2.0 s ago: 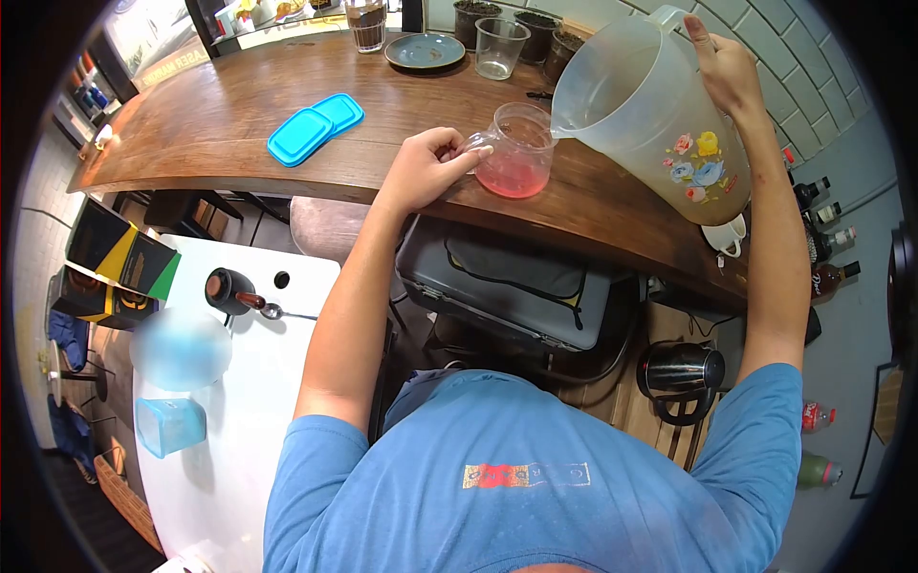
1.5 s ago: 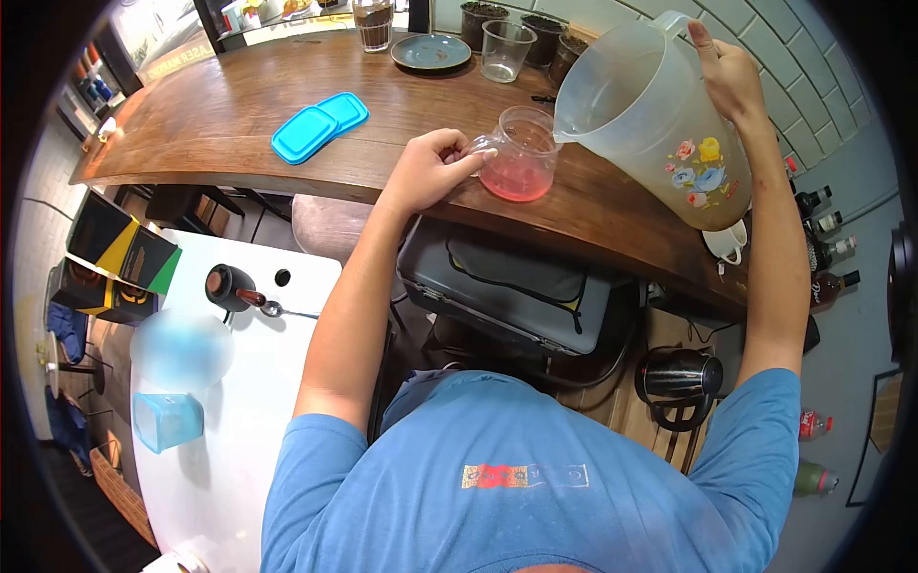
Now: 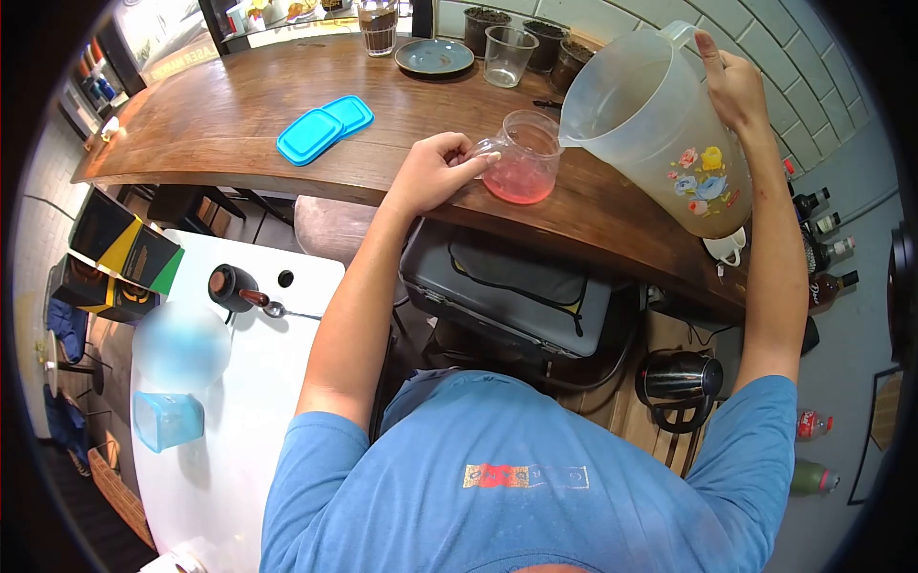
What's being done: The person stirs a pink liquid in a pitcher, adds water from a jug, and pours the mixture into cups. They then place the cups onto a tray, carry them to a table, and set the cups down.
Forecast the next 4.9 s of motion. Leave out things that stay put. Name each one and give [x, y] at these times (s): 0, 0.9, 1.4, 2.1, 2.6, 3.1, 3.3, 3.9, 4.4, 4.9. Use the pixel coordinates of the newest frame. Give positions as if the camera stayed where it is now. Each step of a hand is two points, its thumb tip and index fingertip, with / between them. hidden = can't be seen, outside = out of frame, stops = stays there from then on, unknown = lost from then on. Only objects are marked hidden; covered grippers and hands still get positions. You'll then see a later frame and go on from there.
large translucent plastic jug with flower print: [660, 130] [660, 127] [662, 131] [671, 146] [671, 146] [671, 146] [671, 146] [671, 146] hidden hidden
small glass pitcher with handle: [524, 158] [526, 158] [529, 158] [511, 236] [420, 483] [306, 569] [280, 571] [254, 536] [245, 518] [240, 518]
left hand: [489, 156]/[470, 162] [493, 157]/[475, 165] [500, 134]/[493, 172] [465, 245]/[473, 278] [395, 535]/[415, 532] outside outside [259, 558]/[276, 556] [249, 541]/[267, 537] [251, 541]/[262, 528]
right hand: [697, 31]/[705, 64] [753, 95]/[725, 112] [757, 145]/[716, 134] [650, 255]/[653, 267] [476, 475]/[451, 428] outside/[288, 553] outside/[261, 553] [270, 546]/[232, 522] [256, 522]/[219, 503] [247, 514]/[211, 504]

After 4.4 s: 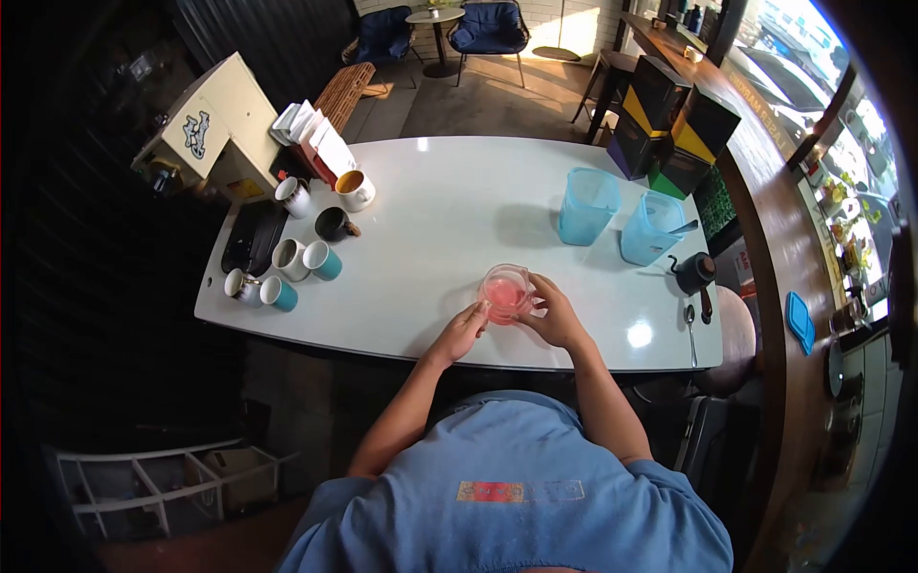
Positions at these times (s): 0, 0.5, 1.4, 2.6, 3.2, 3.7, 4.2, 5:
small glass pitcher with handle: [505, 295] [499, 287] [492, 274] [492, 274] [492, 274] [500, 275] [517, 267] [426, 187]
teal cup with white interior: [321, 261] [321, 261] [321, 261] [321, 261] [322, 260] [320, 270] [354, 282] [381, 253]
left hand: [482, 299]/[487, 320] [485, 303]/[494, 314] [428, 370]/[424, 348] [336, 278]/[314, 268] [343, 254]/[308, 257] [341, 264]/[308, 267] [376, 286]/[338, 270] [397, 272]/[374, 231]
right hand: [515, 314]/[524, 268] [518, 301]/[512, 255] [520, 278]/[523, 255] [508, 308]/[520, 293] [498, 294]/[525, 287] [511, 267]/[544, 270] [531, 239]/[558, 231] [411, 151]/[417, 153]

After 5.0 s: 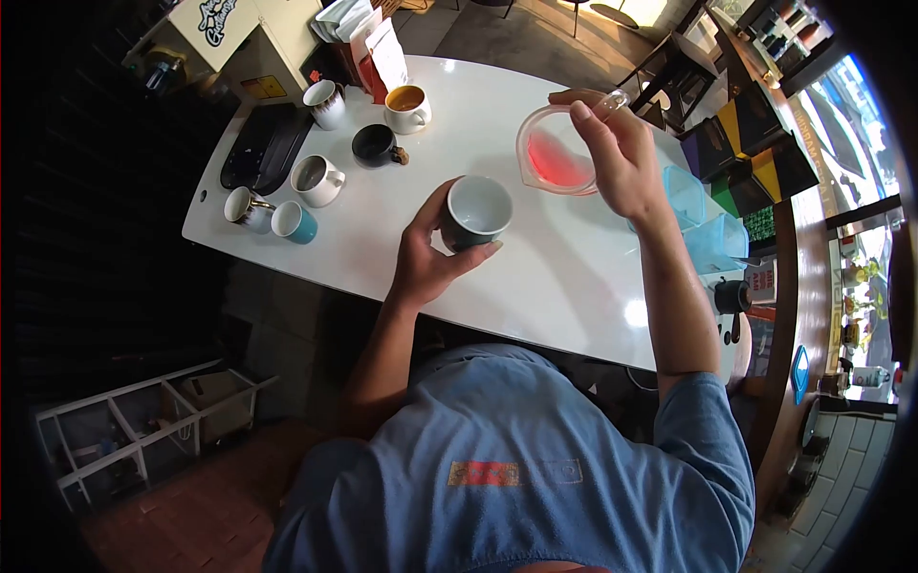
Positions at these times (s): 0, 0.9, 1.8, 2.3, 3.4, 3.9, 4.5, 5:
small glass pitcher with handle: [561, 150] [532, 128] [539, 142] [557, 149] [584, 175] [599, 182] [625, 199] [625, 210]
teal cup with white interior: [476, 213] [484, 192] [498, 202] [512, 202] [539, 220] [550, 226] [580, 244] hidden
left hand: [492, 242]/[466, 179] [504, 221]/[476, 160] [519, 232]/[491, 170] [531, 232]/[507, 171] [555, 249]/[532, 187] [566, 254]/[543, 193] [597, 266]/[569, 212] unknown
right hand: [576, 107]/[564, 105] [528, 94]/[528, 80] [535, 115]/[534, 93] [554, 122]/[554, 101] [583, 153]/[577, 135] [602, 164]/[596, 144] [630, 187]/[626, 160] [631, 196]/[627, 167]

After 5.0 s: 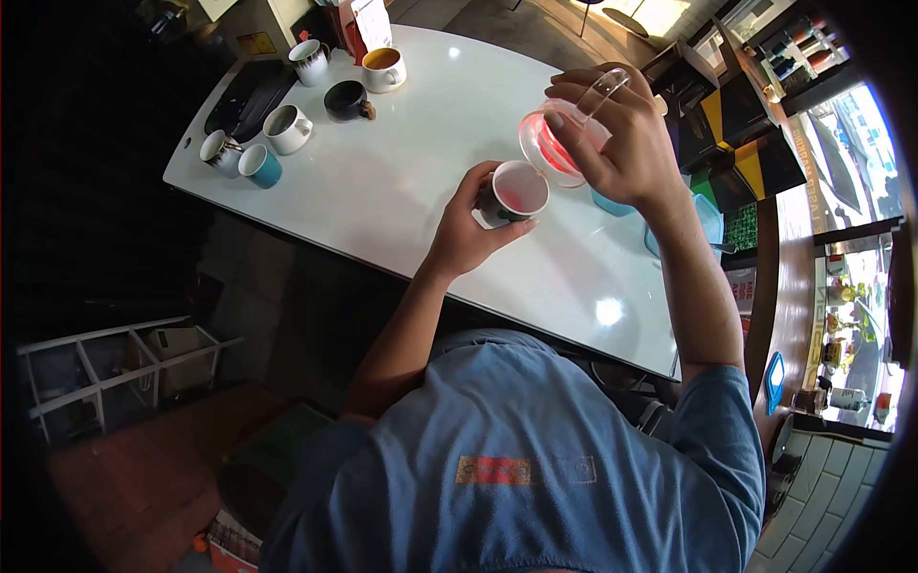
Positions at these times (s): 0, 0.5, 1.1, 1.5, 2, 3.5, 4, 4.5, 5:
small glass pitcher with handle: [562, 143] [523, 118] [455, 102] [407, 90] [381, 84] [386, 93] [464, 144] [490, 188] [483, 191]
teal cup with white interior: hidden hidden hidden [388, 152] [371, 144] hidden [346, 143] [334, 134] [327, 132]
right hand: [560, 117]/[560, 93] [520, 92]/[525, 82] [448, 77]/[461, 67] [398, 69]/[408, 55] [371, 65]/[385, 48] [378, 71]/[390, 61] [482, 102]/[483, 104] [519, 151]/[514, 150] [511, 154]/[507, 153]

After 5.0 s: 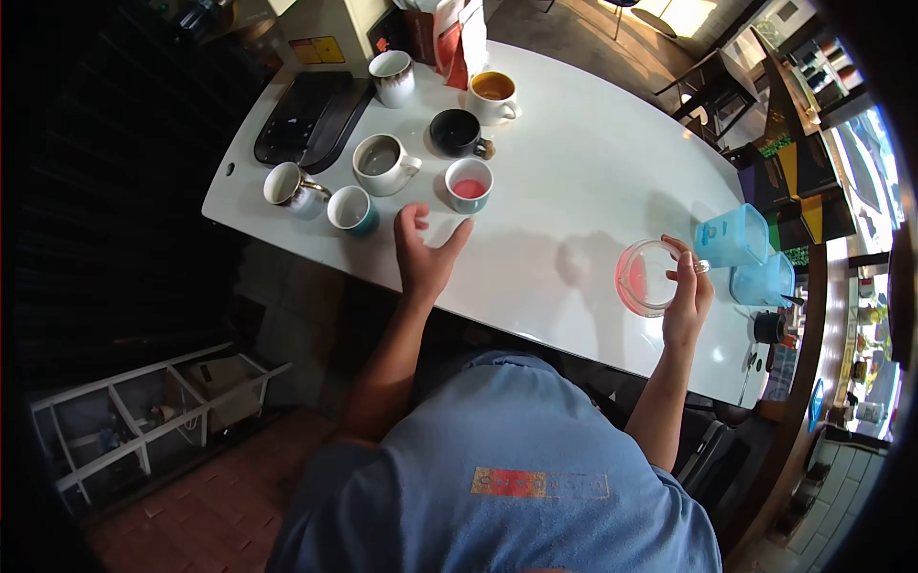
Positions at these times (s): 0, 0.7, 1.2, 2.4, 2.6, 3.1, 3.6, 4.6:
small glass pitcher with handle: [650, 278] [630, 260] [686, 203] [628, 184] [630, 180] [636, 163] [646, 159] [660, 180]
teal cup with white interior: [353, 211] [352, 218] [440, 205] [560, 231] [561, 228] [566, 216] [572, 209] [595, 220]
left hand: [472, 226]/[425, 202] [385, 215]/[345, 211] [478, 228]/[421, 168] [578, 265]/[552, 189] [578, 263]/[553, 187] [582, 253]/[558, 181] [587, 243]/[564, 175] [607, 253]/[587, 186]
right hand: [686, 250]/[669, 237] [664, 226]/[646, 214] [737, 171]/[710, 151] [633, 158]/[628, 124] [632, 155]/[628, 124] [633, 138]/[632, 107] [648, 133]/[643, 102] [660, 157]/[661, 132]

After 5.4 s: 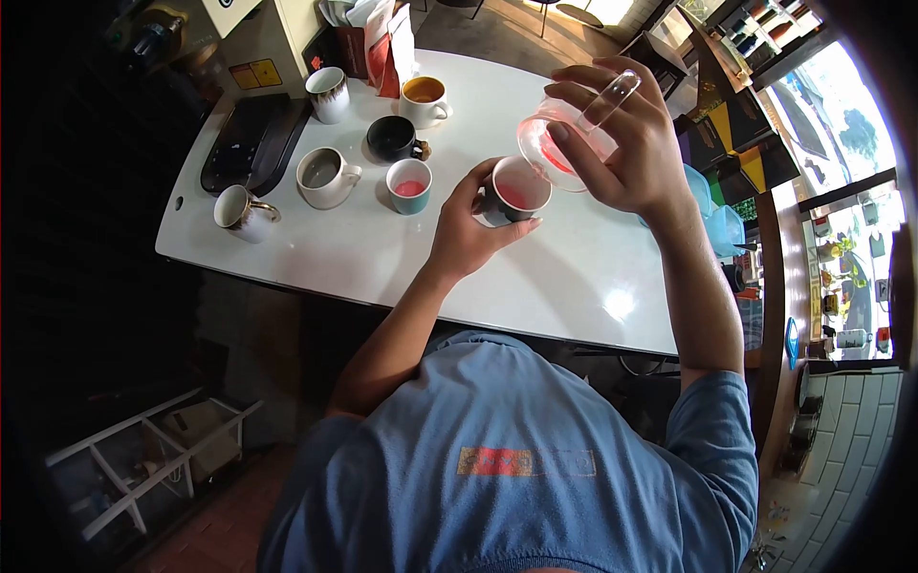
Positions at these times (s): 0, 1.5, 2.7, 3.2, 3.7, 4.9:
small glass pitcher with handle: [562, 143] [531, 151] [408, 136] [402, 134] [404, 135] [472, 133]
teal cup with white interior: [516, 191] [496, 198] [360, 247] [354, 245] [351, 245] [408, 231]
left hand: [532, 221]/[505, 163] [513, 227]/[487, 172] [387, 260]/[347, 224] [379, 256]/[340, 223] [378, 257]/[336, 222] [434, 252]/[393, 201]
right hand: [556, 123]/[557, 103] [523, 137]/[525, 105] [389, 135]/[392, 110] [386, 137]/[388, 108] [387, 139]/[388, 111] [471, 102]/[460, 75]

